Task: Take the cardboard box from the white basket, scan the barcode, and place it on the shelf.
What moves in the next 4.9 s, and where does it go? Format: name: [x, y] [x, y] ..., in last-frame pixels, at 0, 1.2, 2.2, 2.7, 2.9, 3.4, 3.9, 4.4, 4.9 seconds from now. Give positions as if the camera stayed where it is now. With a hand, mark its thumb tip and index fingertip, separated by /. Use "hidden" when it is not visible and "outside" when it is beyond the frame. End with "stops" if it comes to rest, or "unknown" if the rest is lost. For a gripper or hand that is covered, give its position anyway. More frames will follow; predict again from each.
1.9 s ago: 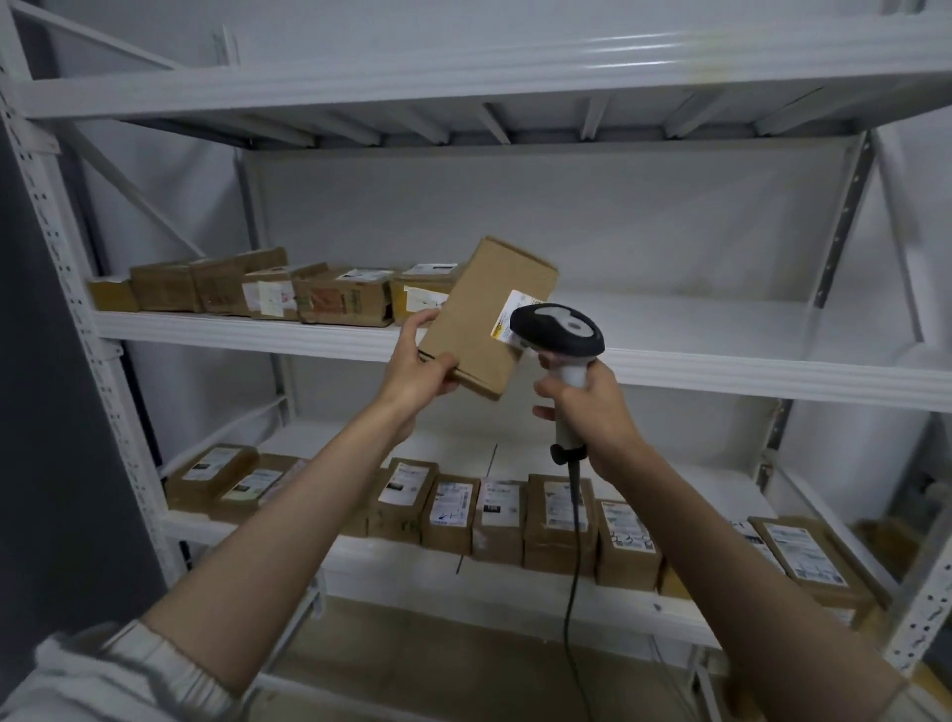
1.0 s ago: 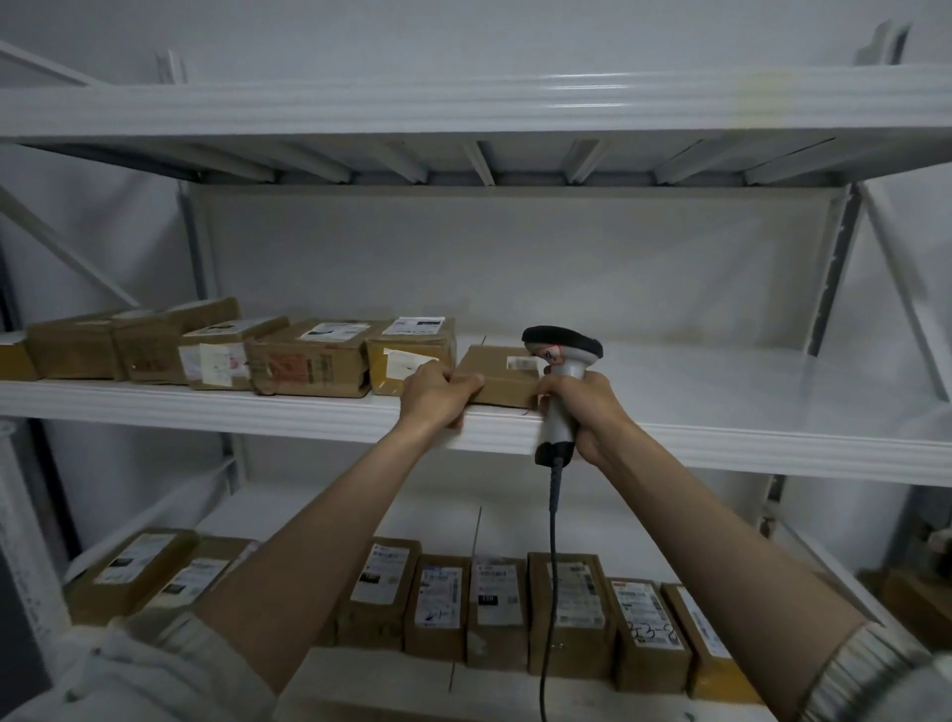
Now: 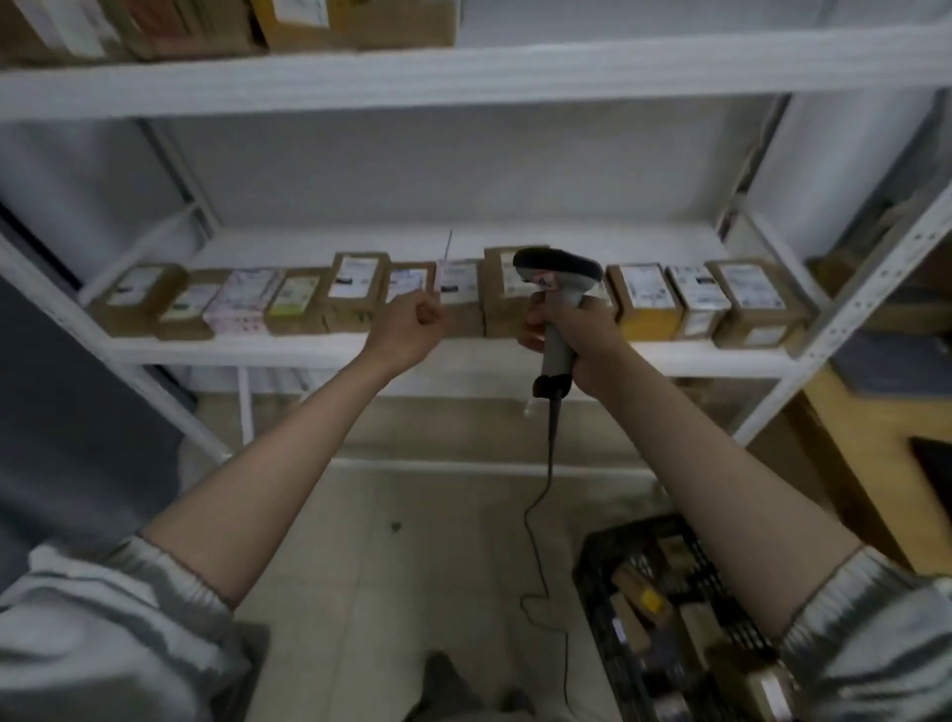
corded handheld barcode scanner: [559, 295] outside outside outside outside outside [481, 548] [353, 482] [301, 487]
large cardboard box with red print: hidden outside outside outside outside outside [323, 528] [113, 421] [73, 372]
left hand: [452, 322]/[446, 320] outside outside outside outside outside/[531, 671] [319, 558]/[254, 478] [142, 459]/[4, 365] [86, 403]/outside
right hand: [531, 318]/[533, 297] outside outside outside outside outside [449, 581]/[460, 542] [340, 536]/[348, 479] [364, 498]/[315, 452]

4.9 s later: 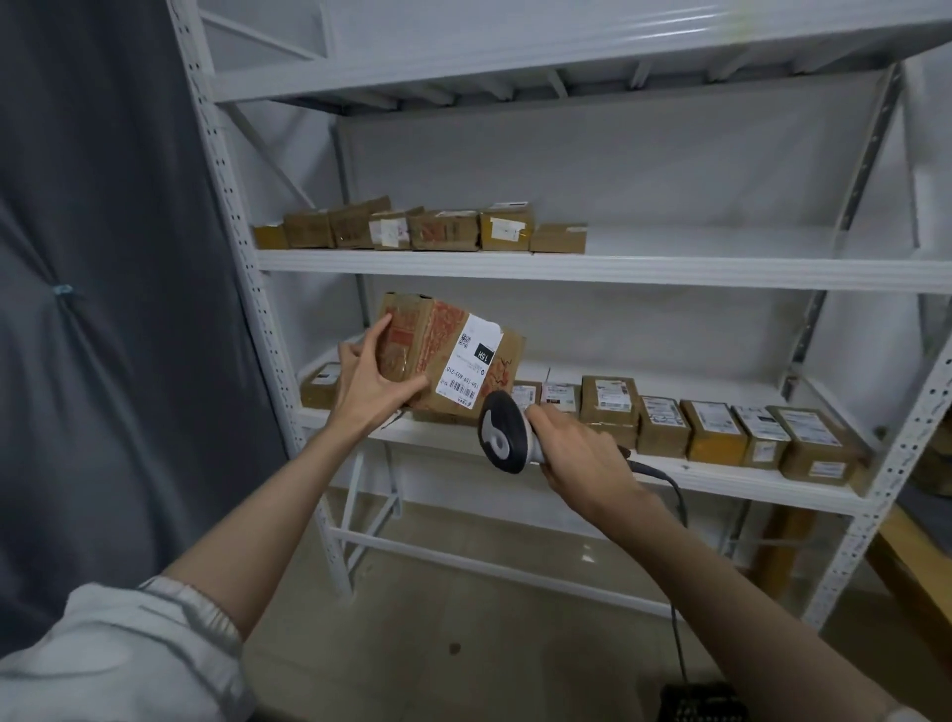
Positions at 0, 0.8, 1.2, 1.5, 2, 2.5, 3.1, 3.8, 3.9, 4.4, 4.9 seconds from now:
corded handheld barcode scanner: [518, 438] [513, 471] [543, 436] [623, 348] [743, 213] [692, 192] [696, 199] [690, 222] [707, 233] [856, 414] outside
large cardboard box with red print: [448, 360] [464, 395] [491, 380] [543, 339] [617, 216] [621, 217] [636, 222] [630, 218] [628, 228] stops
left hand: [431, 381]/[390, 317] [464, 395]/[448, 333] [492, 376]/[469, 324] [523, 335]/[492, 290] [604, 215]/[552, 246] [666, 200]/[646, 231] [627, 232]/[623, 191] [628, 237]/[617, 184] [637, 245]/[632, 194] [777, 424]/[779, 412] outside
right hand: [547, 451]/[530, 418] [545, 485]/[508, 445] [581, 458]/[550, 416] [632, 366]/[629, 338] [707, 236]/[725, 213] [662, 210]/[670, 194] [670, 216]/[690, 201] [667, 244]/[678, 230] [681, 253]/[693, 238] [813, 429]/[829, 413] outside

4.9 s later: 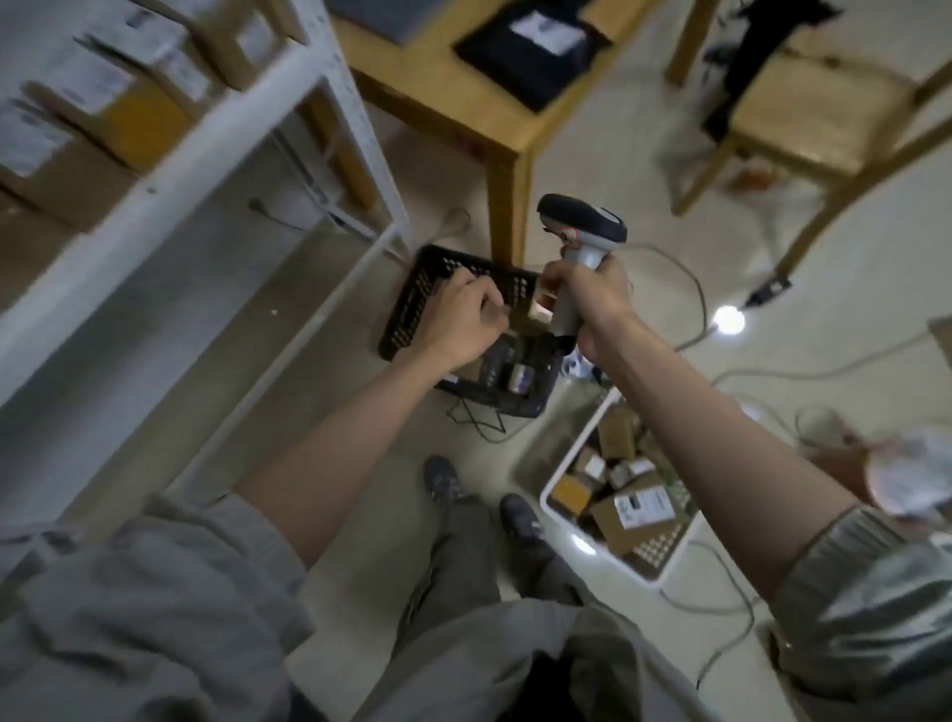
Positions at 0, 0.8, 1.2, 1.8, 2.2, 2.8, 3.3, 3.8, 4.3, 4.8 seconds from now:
corded handheld barcode scanner: [582, 247] [656, 515] [628, 517] [639, 507] [649, 436] [430, 296] outside outside outside hidden
small box with yellow tape: [571, 494] [571, 494] [577, 496] [585, 491] [581, 440] [331, 347] outside outside outside hidden
left hand: [504, 317]/[501, 309] [595, 502]/[595, 486] [570, 512]/[588, 482] [573, 506]/[592, 477] [573, 466]/[568, 420] [341, 386]/[255, 351] outside outside outside unknown
right hand: [553, 279]/[564, 254] [629, 519]/[635, 511] [604, 517]/[612, 516] [614, 510]/[624, 508] [622, 448]/[628, 441] [407, 333]/[408, 303] outside outside outside outside

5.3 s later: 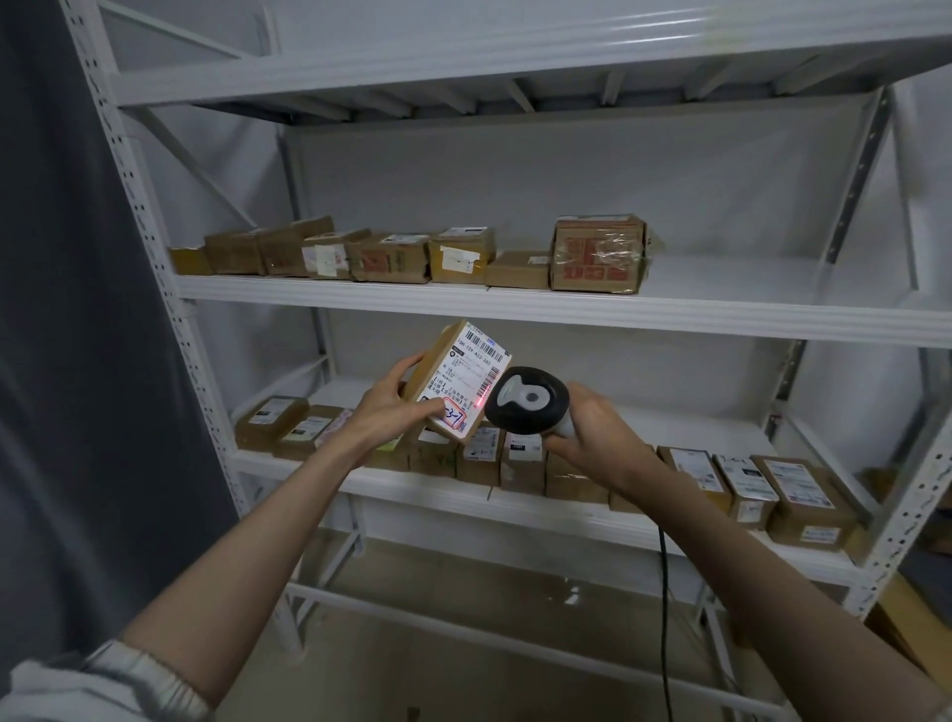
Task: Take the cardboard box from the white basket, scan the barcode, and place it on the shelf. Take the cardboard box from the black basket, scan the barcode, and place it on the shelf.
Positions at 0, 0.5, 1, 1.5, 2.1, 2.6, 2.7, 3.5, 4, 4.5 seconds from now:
corded handheld barcode scanner: [535, 406] [554, 371] [635, 221] [750, 174] [763, 225] [725, 241] [726, 241] [762, 296] [831, 508] outside
small box with yellow tape: [458, 380] [469, 368] [518, 271] [679, 189] [706, 243] [676, 263] stops
left hand: [445, 407]/[428, 350] [463, 394]/[437, 345] [510, 293]/[487, 268] [672, 186]/[639, 180] [714, 233]/[673, 226] [681, 248]/[667, 227] [677, 250]/[661, 237] [695, 299]/[690, 293] [754, 489]/[755, 488] outside
right hand: [536, 432]/[536, 396] [537, 395]/[540, 384] [605, 241]/[605, 234] [713, 182]/[720, 177] [734, 237]/[737, 231] [696, 247]/[704, 249] [696, 245]/[704, 250] [736, 306]/[732, 303] [796, 512]/[797, 512] outside

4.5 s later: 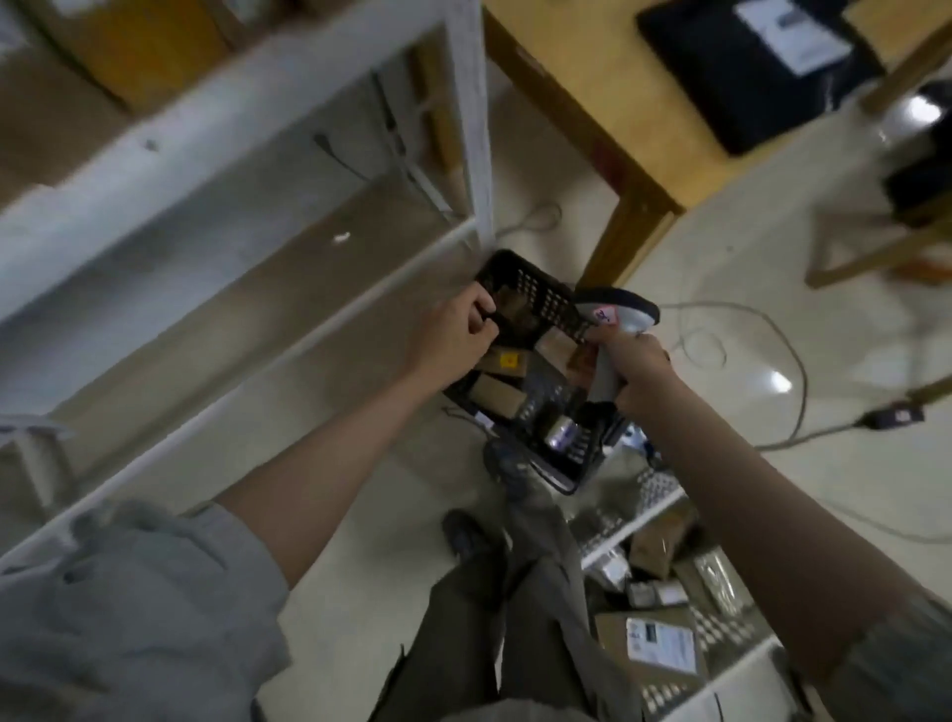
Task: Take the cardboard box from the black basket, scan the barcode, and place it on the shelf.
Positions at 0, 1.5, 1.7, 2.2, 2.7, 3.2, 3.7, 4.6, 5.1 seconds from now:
corded handheld barcode scanner: [613, 327] [623, 371] [607, 369] [447, 292] outside hidden hidden hidden hidden
taped brown box with two white labels: hidden [590, 373] [559, 363] [337, 295] hidden hidden hidden hidden hidden
left hand: [492, 323]/[490, 314] [590, 352]/[585, 374] [553, 350]/[546, 362] [333, 305]/[323, 305] unknown
right hand: [585, 340]/[593, 341] [607, 372]/[609, 372] [590, 370]/[593, 370] [420, 303]/[416, 295] outside unknown

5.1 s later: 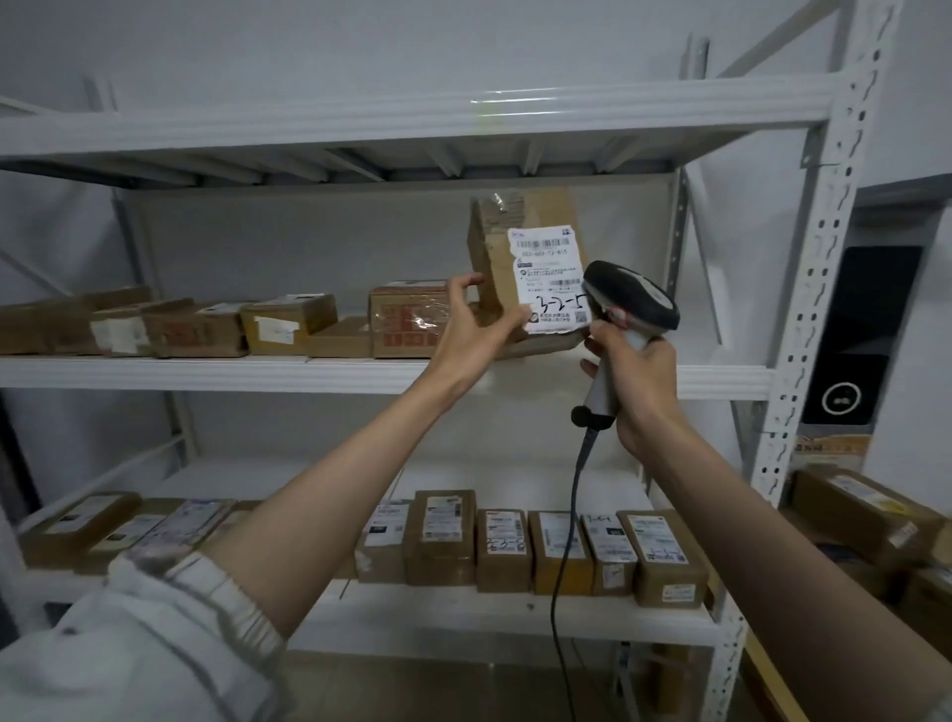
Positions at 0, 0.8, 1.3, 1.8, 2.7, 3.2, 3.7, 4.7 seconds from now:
corded handheld barcode scanner: [625, 323] [643, 316] [600, 321] [622, 384] outside outside outside outside
taped brown box with two white labels: [531, 271] [581, 330] [551, 323] [559, 327] stops
left hand: [533, 311]/[486, 281] [583, 325]/[558, 311] [539, 320]/[521, 302] [556, 368]/[556, 377] outside outside outside outside
right hand: [594, 326]/[600, 316] [618, 319]/[625, 317] [576, 324]/[579, 324] [595, 393]/[600, 384] outside outside outside outside

